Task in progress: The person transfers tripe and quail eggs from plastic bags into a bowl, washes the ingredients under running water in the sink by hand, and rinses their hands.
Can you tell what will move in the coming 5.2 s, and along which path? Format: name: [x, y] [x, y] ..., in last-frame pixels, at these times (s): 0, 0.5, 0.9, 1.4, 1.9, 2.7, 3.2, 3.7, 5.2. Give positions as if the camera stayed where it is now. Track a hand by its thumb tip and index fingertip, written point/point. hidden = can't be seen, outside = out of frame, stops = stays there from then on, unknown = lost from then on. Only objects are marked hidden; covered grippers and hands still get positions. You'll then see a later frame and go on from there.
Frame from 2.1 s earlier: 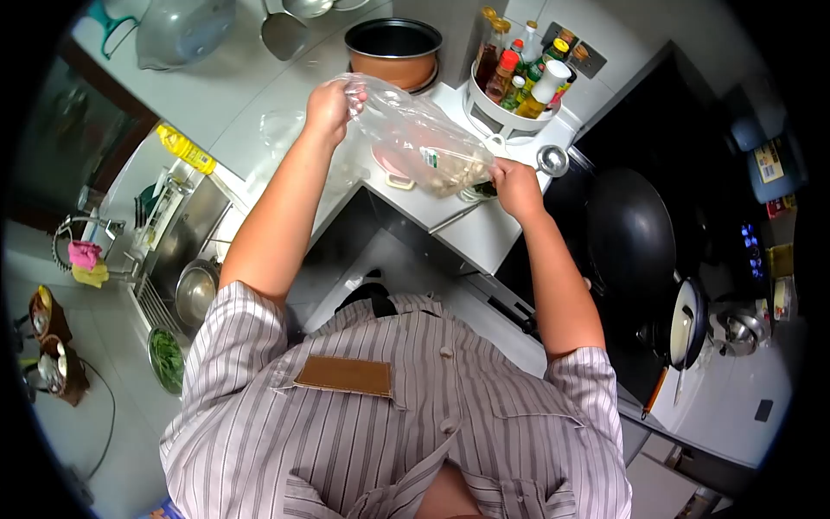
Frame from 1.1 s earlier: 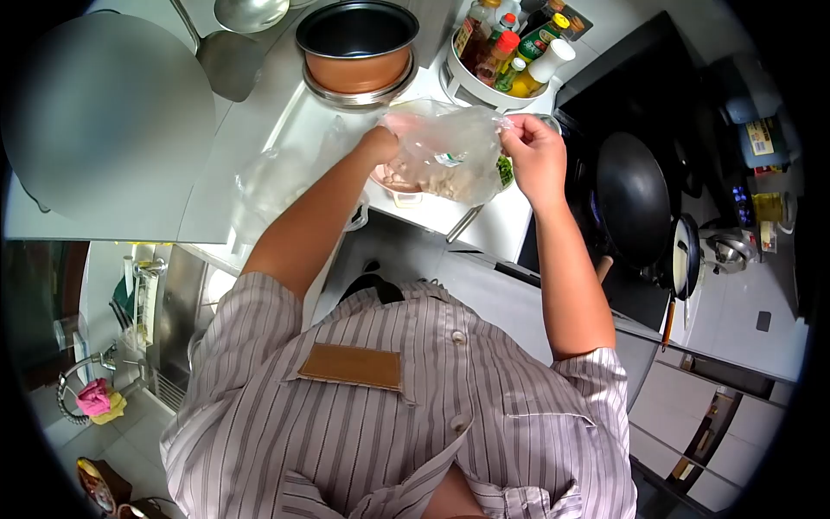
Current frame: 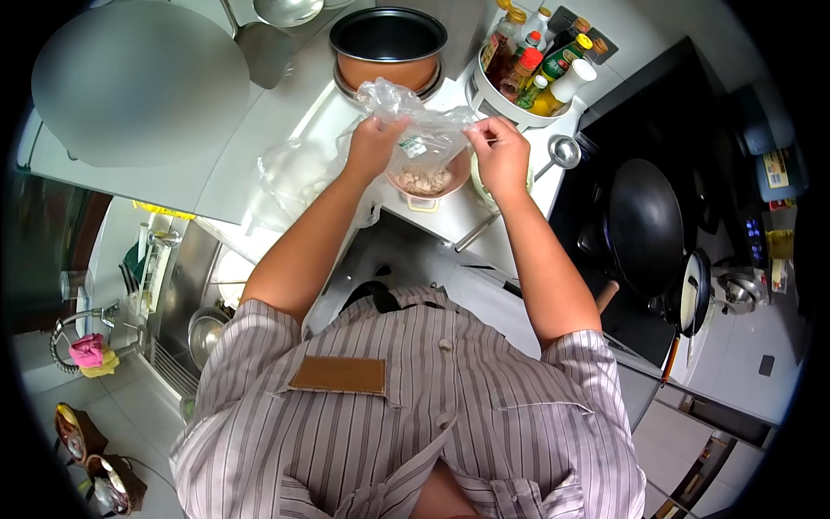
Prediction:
clear plastic bag: [415, 127] [411, 115] [435, 98] [440, 87] [439, 84] [487, 80] [484, 83] [228, 318] [286, 430]
left hand: [405, 119]/[402, 120] [427, 131]/[422, 115] [436, 109]/[432, 97] [440, 95]/[434, 84] [461, 107]/[452, 99] [415, 160]/[408, 158] [402, 161]/[400, 143] [304, 403]/[289, 395] [279, 442]/[274, 444]
right hand: [466, 132]/[476, 132] [452, 104]/[455, 100] [470, 91]/[473, 81] [466, 121]/[491, 79] [447, 123]/[463, 97] [501, 108]/[510, 92] [489, 113]/[490, 98] [255, 324]/[244, 308] [301, 426]/[282, 418]

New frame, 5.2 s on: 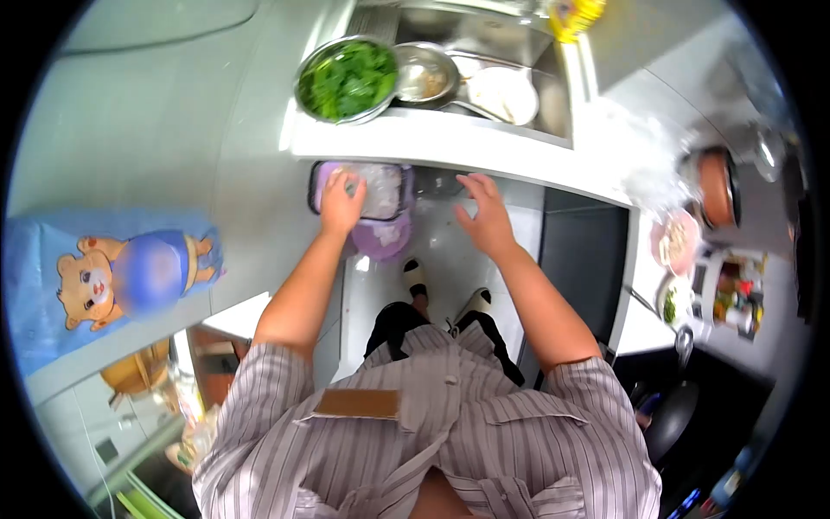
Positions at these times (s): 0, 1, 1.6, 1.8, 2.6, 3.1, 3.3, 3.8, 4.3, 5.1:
pink two-handled bowl: [676, 241] [673, 240] [702, 223] [622, 146] [482, 41] [463, 33] [447, 31] [451, 25] [453, 23] [468, 29]
pale tripe strips: [672, 241] [672, 239] [700, 223] [616, 148] [479, 44] [471, 33] [454, 32] [469, 29] [474, 29] [486, 34]
left hand: [364, 183]/[352, 177] [660, 247]/[663, 230] [649, 172]/[645, 156] [575, 95]/[561, 80] outside [469, 20]/[453, 7] [480, 39]/[465, 26] [483, 41]/[452, 25] [464, 39]/[465, 14] [481, 47]/[485, 38]
right hand: [456, 208]/[460, 180] [669, 257]/[659, 253] [710, 264]/[702, 257] [653, 182]/[641, 182] [515, 52]/[508, 61] [490, 44]/[485, 53] [479, 45]/[473, 52] [482, 41]/[476, 46] [486, 39]/[480, 43] [497, 45]/[491, 48]

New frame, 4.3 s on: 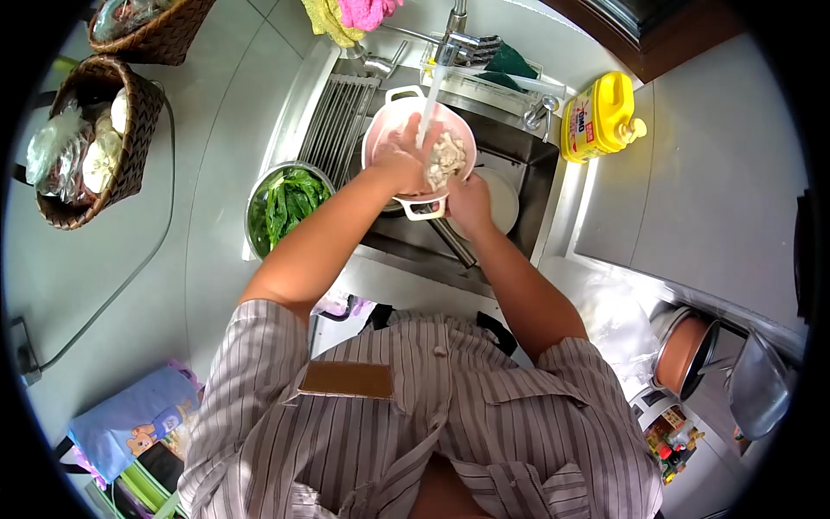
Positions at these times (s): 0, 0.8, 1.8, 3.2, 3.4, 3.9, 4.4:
pink two-handled bowl: [418, 149] [435, 158] [447, 159] [520, 168] [521, 165] [433, 161] [420, 167]
pale tripe strips: [442, 158] [455, 168] [466, 158] [535, 158] [530, 150] [452, 167] [441, 171]
left hand: [427, 173]/[438, 132] [443, 189]/[454, 172] [477, 178]/[443, 127] [548, 174]/[506, 130] [544, 166]/[510, 132] [447, 196]/[443, 140] [421, 196]/[427, 154]
right hand: [450, 179]/[446, 177] [462, 189]/[457, 187] [472, 193]/[471, 188] [549, 189]/[566, 181] [545, 186]/[570, 169] [463, 191]/[458, 187] [445, 191]/[442, 188]

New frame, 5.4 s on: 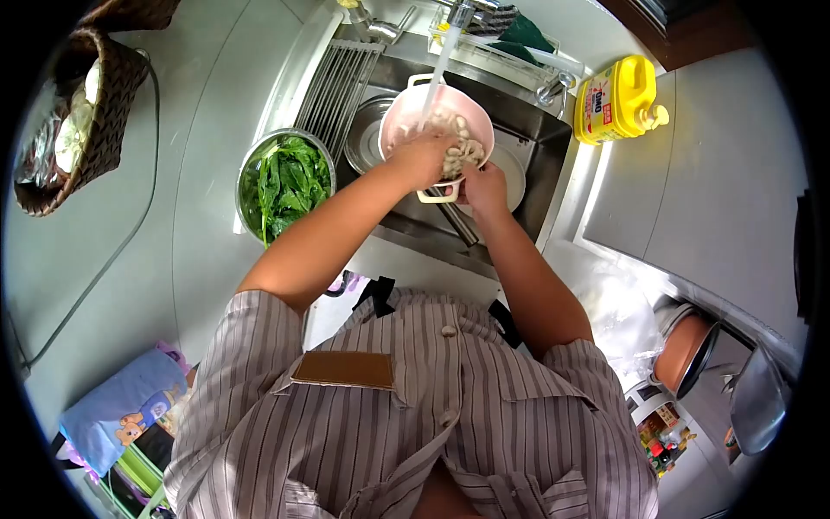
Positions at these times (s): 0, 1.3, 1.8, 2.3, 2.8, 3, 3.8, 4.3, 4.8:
pink two-handled bowl: [436, 135] [447, 136] [464, 141] [503, 148] [541, 152] [545, 148] [448, 139] [423, 136] [425, 134]
pale tripe strips: [456, 147] [469, 144] [490, 157] [522, 164] [557, 153] [558, 144] [461, 153] [442, 145] [441, 141]
left hand: [437, 172]/[452, 140] [451, 172]/[470, 141] [481, 180]/[493, 162] [530, 164]/[496, 108] [566, 162]/[529, 108] [567, 148]/[531, 103] [453, 172]/[457, 113] [428, 152]/[427, 122] [420, 138]/[425, 106]
right hand: [465, 165]/[460, 164] [475, 171]/[471, 168] [490, 178]/[485, 172] [527, 186]/[527, 176] [568, 186]/[577, 173] [569, 175]/[592, 164] [474, 172]/[467, 170] [454, 161]/[451, 155] [459, 164]/[456, 157]

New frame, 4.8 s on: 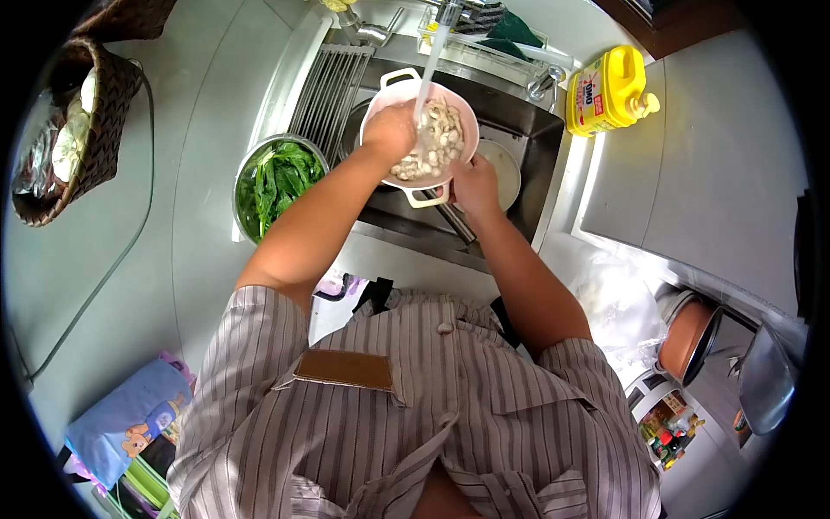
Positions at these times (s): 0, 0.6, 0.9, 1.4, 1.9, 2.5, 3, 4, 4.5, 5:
pink two-handled bowl: [419, 134] [430, 130] [418, 130] [423, 128] [433, 136] [434, 133] [431, 132] [436, 135] [468, 140] [521, 148]
pale tripe strips: [434, 140] [452, 135] [447, 130] [453, 138] [453, 144] [456, 145] [464, 139] [464, 150] [490, 147] [538, 156]
left hand: [414, 138]/[418, 106] [448, 172]/[441, 139] [452, 163]/[428, 99] [438, 168]/[451, 114] [433, 173]/[438, 120] [437, 161]/[448, 116] [464, 156]/[452, 127] [458, 167]/[470, 150] [495, 146]/[460, 95] [547, 158]/[516, 102]
right hand: [454, 161]/[451, 155] [460, 160]/[456, 155] [452, 163]/[446, 158] [457, 161]/[451, 161] [462, 170]/[455, 168] [464, 169]/[457, 164] [461, 167]/[456, 158] [468, 173]/[462, 165] [499, 179]/[496, 165] [548, 187]/[549, 172]

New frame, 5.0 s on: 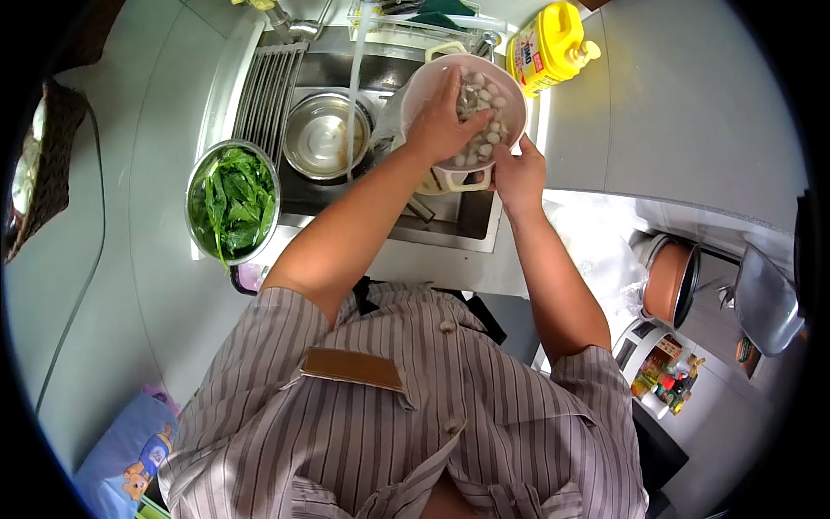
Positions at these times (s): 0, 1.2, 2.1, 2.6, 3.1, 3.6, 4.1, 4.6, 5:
pink two-handled bowl: [463, 113] [427, 111] [357, 121] [357, 123] [350, 122] [356, 118] [358, 118] stops
pale tripe strips: [481, 118] [431, 126] [379, 116] [384, 124] [371, 129] [375, 124] [377, 120] [391, 128] [388, 111]
left hand: [490, 118]/[451, 70] [436, 141]/[433, 74] [393, 134]/[369, 97] [371, 158]/[359, 100] [386, 120]/[367, 88] [363, 161]/[360, 98] [358, 129]/[363, 94] [393, 147]/[390, 125] [399, 136]/[374, 85]
right hand: [496, 146]/[495, 133] [460, 140]/[454, 143] [392, 142]/[388, 137] [397, 143]/[394, 142] [389, 142]/[385, 141] [394, 141]/[390, 140] [398, 140]/[393, 139] stops

